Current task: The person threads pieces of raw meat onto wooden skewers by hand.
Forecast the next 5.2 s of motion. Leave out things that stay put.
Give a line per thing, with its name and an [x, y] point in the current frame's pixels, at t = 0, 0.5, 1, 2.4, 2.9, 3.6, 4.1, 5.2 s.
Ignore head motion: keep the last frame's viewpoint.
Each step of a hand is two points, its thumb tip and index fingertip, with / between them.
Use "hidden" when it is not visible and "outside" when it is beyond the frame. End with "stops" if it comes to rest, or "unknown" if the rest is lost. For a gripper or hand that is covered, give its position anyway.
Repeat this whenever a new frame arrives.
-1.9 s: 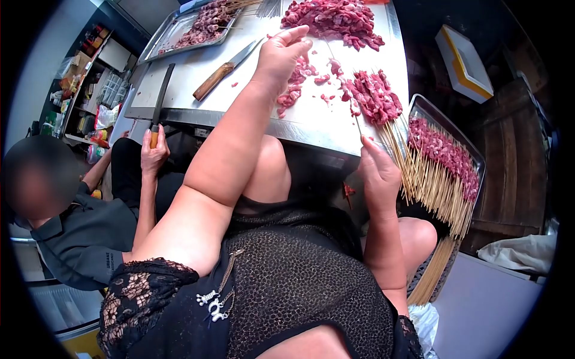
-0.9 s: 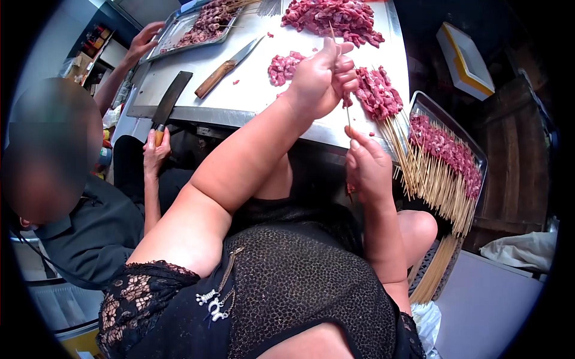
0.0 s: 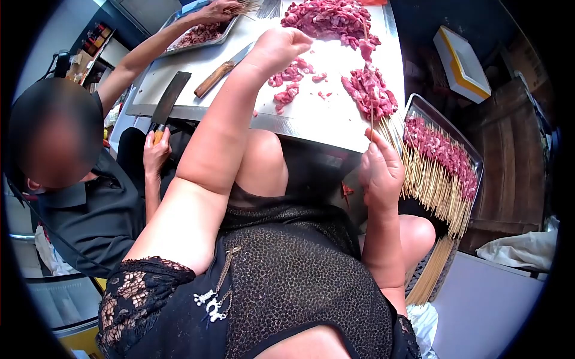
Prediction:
wooden skewer with meat: [370, 81] [360, 85] [338, 96] [335, 92] [333, 94] [323, 112] [325, 118] hidden
bunch of raw meat skewers: [376, 105] [376, 105] [376, 105] [376, 105] [376, 105] [376, 105] [376, 105] [437, 115]
left hand: [308, 45]/[310, 44] [319, 56]/[320, 57] [307, 45]/[315, 42] [305, 43]/[319, 45] [315, 49]/[329, 49] [313, 58]/[331, 69] [322, 76]/[337, 86] [345, 70]/[348, 60]
right hand: [373, 146]/[367, 130] [370, 149]/[365, 135] [359, 152]/[356, 140] [366, 151]/[364, 140] [352, 147]/[346, 136] [336, 163]/[326, 152] [336, 178]/[332, 163] [433, 178]/[436, 171]

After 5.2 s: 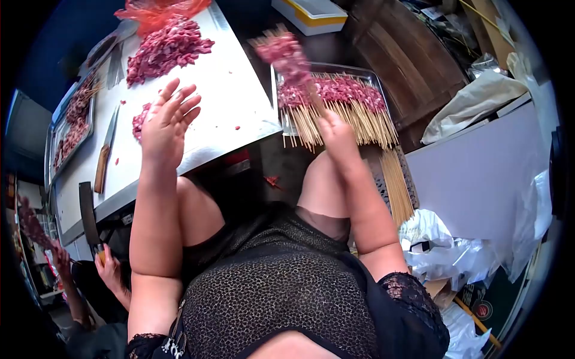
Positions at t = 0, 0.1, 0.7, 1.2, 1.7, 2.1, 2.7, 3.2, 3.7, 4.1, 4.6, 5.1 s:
bunch of raw meat skewers: [293, 66] [335, 75] hidden hidden hidden hidden hidden hidden hidden hidden hidden hidden
bunch of bare wooden skewers: hidden hidden hidden hidden [427, 175] [335, 68] [254, 38] [252, 36] [260, 38] [274, 36] [277, 39] [265, 37]
wooden skewer with meat: hidden hidden hidden hidden hidden hidden hidden [216, 52] [229, 45] [237, 39] [239, 38] [232, 44]
pile of raw meat pieces: [167, 50] [167, 50] [167, 50] [167, 50] [167, 50] [167, 50] [167, 50] [172, 49] [169, 66] [173, 70] [181, 68] [174, 93]
left hand: [176, 95]/[178, 83] [174, 96]/[178, 85] [176, 98]/[183, 84] [167, 96]/[171, 83] [111, 111]/[112, 104] [160, 104]/[162, 111] [136, 79]/[135, 80] [164, 51]/[161, 53] [170, 63]/[168, 61] [143, 52]/[142, 50] [196, 34]/[193, 25] [190, 59]/[185, 50]
right hand: [321, 120]/[322, 111] [352, 112]/[352, 109] [398, 149]/[400, 150] [393, 203]/[397, 205] [416, 194]/[415, 193] [332, 84]/[332, 80] [257, 87]/[253, 86] [253, 88]/[250, 86] [258, 92]/[253, 90] [264, 90]/[258, 88] stops

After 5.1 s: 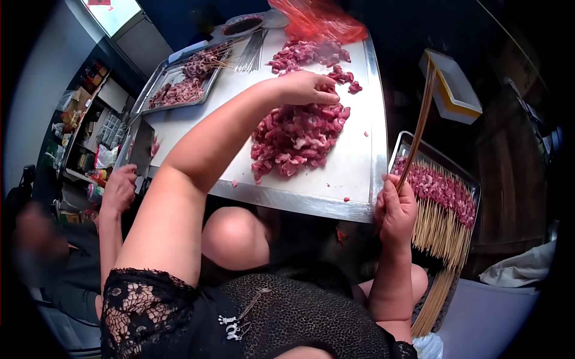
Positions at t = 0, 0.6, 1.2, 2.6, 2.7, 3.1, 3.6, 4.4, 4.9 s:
bunch of bare wooden skewers: [419, 130] [411, 121] [412, 120] [411, 125] [410, 123] [408, 124] [422, 143] [438, 157] [420, 149]
wooden skewer with meat: [385, 117] hidden hidden hidden hidden hidden [397, 120] [414, 138] [390, 142]
pile of raw meat pieces: [303, 121] [300, 126] [300, 122] [300, 123] [300, 122] [306, 127] [300, 110] stops
left hand: [336, 101]/[332, 85] [306, 34]/[301, 40] [329, 45]/[322, 43] [309, 58]/[299, 62] [316, 54]/[303, 54] [365, 94]/[359, 91] [333, 158]/[333, 133] [348, 114]/[356, 111] [322, 108]/[324, 92]
right hand: [390, 184]/[385, 177] [389, 171]/[384, 166] [389, 171]/[384, 167] [390, 171]/[385, 166] [389, 171]/[384, 166] [390, 170]/[383, 165] [397, 185]/[391, 179] [411, 198]/[406, 191] [396, 207]/[390, 198]

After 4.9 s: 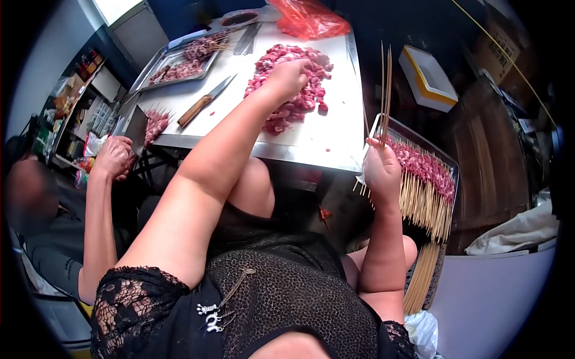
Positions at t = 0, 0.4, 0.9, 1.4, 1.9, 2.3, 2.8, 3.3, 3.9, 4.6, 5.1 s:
bunch of bare wooden skewers: [386, 99] [353, 108] [346, 113] [341, 121] [350, 114] [345, 115] [353, 116] [368, 108] [357, 110] [342, 114] [341, 114]
wooden skewer with meat: [361, 94] [327, 119] [321, 115] [322, 120] [320, 116] [321, 117] [319, 123] [334, 105] [325, 113] [313, 118] [313, 119]
left hand: [307, 75]/[308, 63] [289, 65]/[295, 66] [286, 65]/[289, 62] [292, 74]/[296, 71] [293, 73]/[301, 73] [290, 72]/[302, 73] [301, 78]/[313, 82] [293, 89]/[294, 85] [283, 86]/[282, 86] [278, 69]/[287, 70] [281, 73]/[284, 62]
right hand: [371, 149]/[366, 142] [348, 168]/[345, 159] [349, 166]/[345, 159] [352, 165]/[349, 156] [345, 167]/[340, 160] [347, 165]/[344, 157] [338, 166]/[331, 158] [350, 154]/[345, 146] [344, 157]/[337, 149] [339, 166]/[334, 157] [340, 166]/[334, 157]

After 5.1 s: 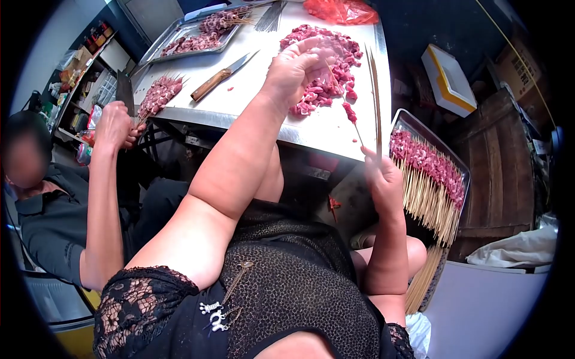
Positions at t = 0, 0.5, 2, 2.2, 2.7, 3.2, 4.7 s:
bunch of bare wooden skewers: [376, 106] [375, 107] [376, 102] [371, 101] [365, 99] [365, 104] [390, 93]
wooden skewer with meat: [347, 107] [348, 109] [344, 97] [339, 101] [335, 100] [322, 97] [339, 91]
left hand: [317, 53]/[321, 42] [318, 49]/[320, 41] [313, 43]/[322, 50] [312, 46]/[322, 47] [310, 49]/[324, 49] [305, 44]/[310, 47] [314, 43]/[319, 49]
right hand: [369, 161]/[363, 150] [373, 160]/[367, 150] [362, 147]/[357, 138] [360, 153]/[355, 144] [353, 150]/[351, 141] [340, 149]/[330, 141] [356, 145]/[354, 133]

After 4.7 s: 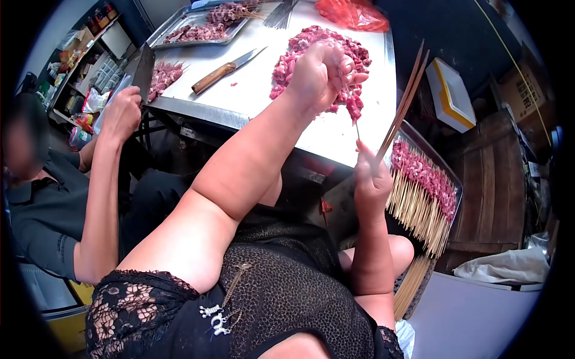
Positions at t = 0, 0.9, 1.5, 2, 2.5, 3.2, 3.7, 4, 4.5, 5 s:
bunch of bare wooden skewers: [402, 108] [397, 109] [405, 124] [437, 129] [415, 124] [391, 118] [386, 114] [388, 112] [386, 110] [406, 115]
wooden skewer with meat: [351, 101] [356, 103] [351, 101] [401, 95] [371, 109] [354, 110] [349, 108] [352, 110] [353, 108] [364, 102]
left hand: [331, 48]/[337, 56] [339, 52]/[354, 57] [347, 54]/[358, 62] [373, 80]/[377, 79] [348, 74]/[346, 79] [339, 70]/[349, 69] [329, 54]/[339, 57] [331, 54]/[340, 57] [339, 62]/[348, 70] [359, 77]/[367, 86]
right hand: [361, 157]/[361, 144] [367, 162]/[369, 149] [355, 155]/[349, 138] [396, 151]/[391, 132] [378, 160]/[371, 146] [365, 162]/[362, 150] [362, 162]/[359, 150] [364, 163]/[360, 151] [367, 157]/[364, 147] [368, 152]/[364, 139]

